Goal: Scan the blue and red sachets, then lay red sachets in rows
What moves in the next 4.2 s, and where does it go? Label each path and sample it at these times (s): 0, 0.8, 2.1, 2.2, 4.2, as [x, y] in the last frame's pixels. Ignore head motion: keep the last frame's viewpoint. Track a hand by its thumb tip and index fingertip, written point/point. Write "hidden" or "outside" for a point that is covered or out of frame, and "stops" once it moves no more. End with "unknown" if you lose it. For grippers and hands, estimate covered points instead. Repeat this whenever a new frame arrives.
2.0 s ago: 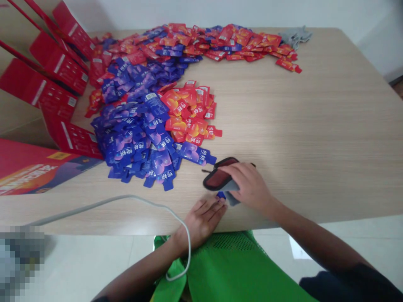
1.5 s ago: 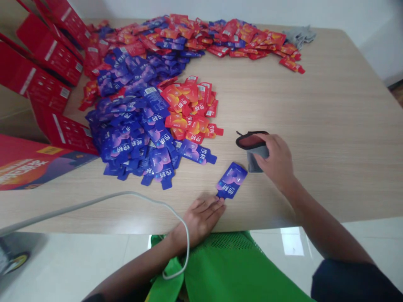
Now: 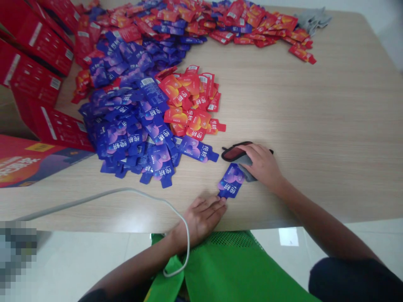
dark sunglasses with gray cloth: [243, 159] [273, 145] [269, 149] [269, 149] hidden
blue sachet: [232, 181] [234, 179] [114, 77] [114, 75] hidden
left hand: [218, 216]/[227, 208] [235, 199]/[228, 176] [122, 78]/[111, 67] [123, 79]/[109, 67] [193, 55]/[191, 47]
right hand: [239, 161]/[237, 148] [271, 140]/[274, 130] [268, 142]/[268, 134] [268, 142]/[268, 134] unknown

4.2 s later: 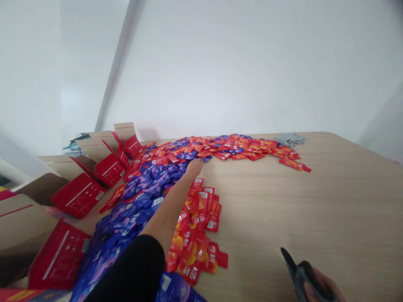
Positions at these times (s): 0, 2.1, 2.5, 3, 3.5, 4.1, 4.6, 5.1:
dark sunglasses with gray cloth: hidden [316, 299] [316, 301] outside outside outside outside outside
left hand: [204, 169]/[203, 164] outside outside outside outside outside outside outside

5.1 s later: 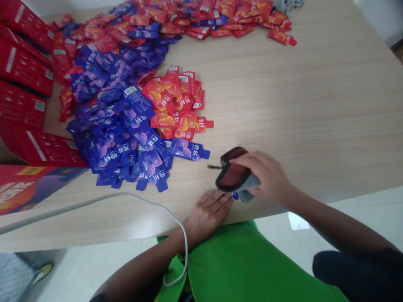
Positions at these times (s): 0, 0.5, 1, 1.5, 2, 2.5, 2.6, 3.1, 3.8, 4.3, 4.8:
dark sunglasses with gray cloth: [237, 174] [234, 155] [229, 190] [266, 134] [268, 136] [268, 137] [267, 137] [229, 186] [223, 185] [258, 147] [233, 170]
blue sachet: [235, 195] [231, 181] [233, 169] [234, 173] [231, 181] [238, 177] [239, 180] [241, 167] [239, 166] [235, 180] [231, 188]
left hand: [226, 210]/[232, 204] [225, 210]/[233, 202] [225, 208]/[229, 207] [240, 188]/[235, 178] [238, 174]/[235, 157] [229, 193]/[236, 194] [225, 200]/[232, 198] [226, 218]/[229, 207] stops
right hand: [240, 178]/[229, 164] [235, 158]/[229, 147] [231, 192]/[221, 184] [261, 130]/[264, 115] [265, 129]/[267, 119] [264, 129]/[267, 120] [262, 130]/[265, 120] [236, 190]/[226, 176] [232, 186]/[223, 175] [255, 154]/[252, 136] [231, 175]/[227, 163]

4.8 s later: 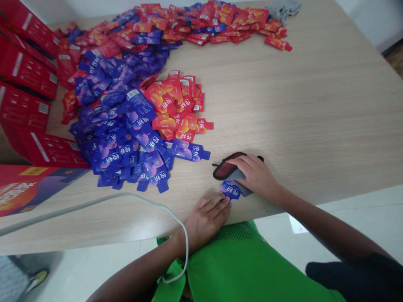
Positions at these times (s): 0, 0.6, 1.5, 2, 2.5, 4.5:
dark sunglasses with gray cloth: [234, 170] [266, 146] [266, 146] [265, 148] [264, 148] hidden
blue sachet: [231, 188] [239, 180] [171, 135] [114, 99] [121, 101] [121, 101]
left hand: [226, 215]/[231, 208] [251, 204]/[235, 174] [159, 137]/[155, 130] [118, 97]/[114, 98] [152, 118]/[145, 109] [152, 53]/[147, 47]
right hand: [231, 175]/[227, 163] [263, 140]/[268, 129] [263, 137]/[265, 130] [261, 139]/[262, 132] [260, 138]/[262, 133] unknown

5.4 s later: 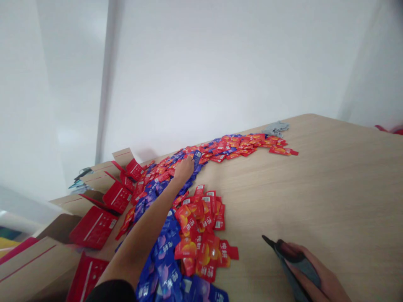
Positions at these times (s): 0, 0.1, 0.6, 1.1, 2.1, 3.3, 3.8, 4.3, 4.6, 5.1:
dark sunglasses with gray cloth: [296, 268] [303, 280] [315, 269] [315, 263] outside [285, 300] outside outside outside [319, 289]
blue sachet: [196, 158] [204, 166] outside outside outside outside outside outside outside outside
left hand: [194, 160]/[192, 162] [200, 164]/[200, 168] outside outside outside outside outside outside outside outside
right hand: [290, 266]/[282, 247] [293, 261]/[286, 245] [304, 251]/[300, 233] [306, 253]/[302, 231] outside outside/[269, 273] outside outside outside/[267, 292] [310, 279]/[305, 255]

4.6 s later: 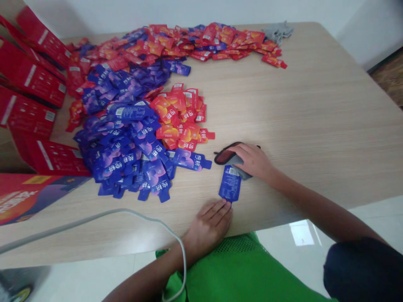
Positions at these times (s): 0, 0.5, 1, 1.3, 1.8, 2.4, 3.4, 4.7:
dark sunglasses with gray cloth: [233, 158] [262, 145] [263, 144] [262, 145] [228, 192] [237, 166] [229, 186] [267, 148]
blue sachet: [230, 183] [234, 182] [237, 177] [234, 184] [233, 170] [230, 190] [229, 184] [177, 142]
left hand: [230, 222]/[235, 214] [250, 204]/[234, 176] [230, 188]/[233, 170] [228, 196]/[230, 178] [229, 223]/[233, 214] [229, 222]/[234, 212] [229, 222]/[233, 212] [171, 145]/[164, 140]
right hand: [234, 162]/[228, 152] [259, 142]/[262, 130] [260, 140]/[264, 129] [258, 141]/[261, 130] [234, 196]/[223, 186] [240, 173]/[233, 159] [232, 189]/[222, 181] [263, 141]/[264, 132]

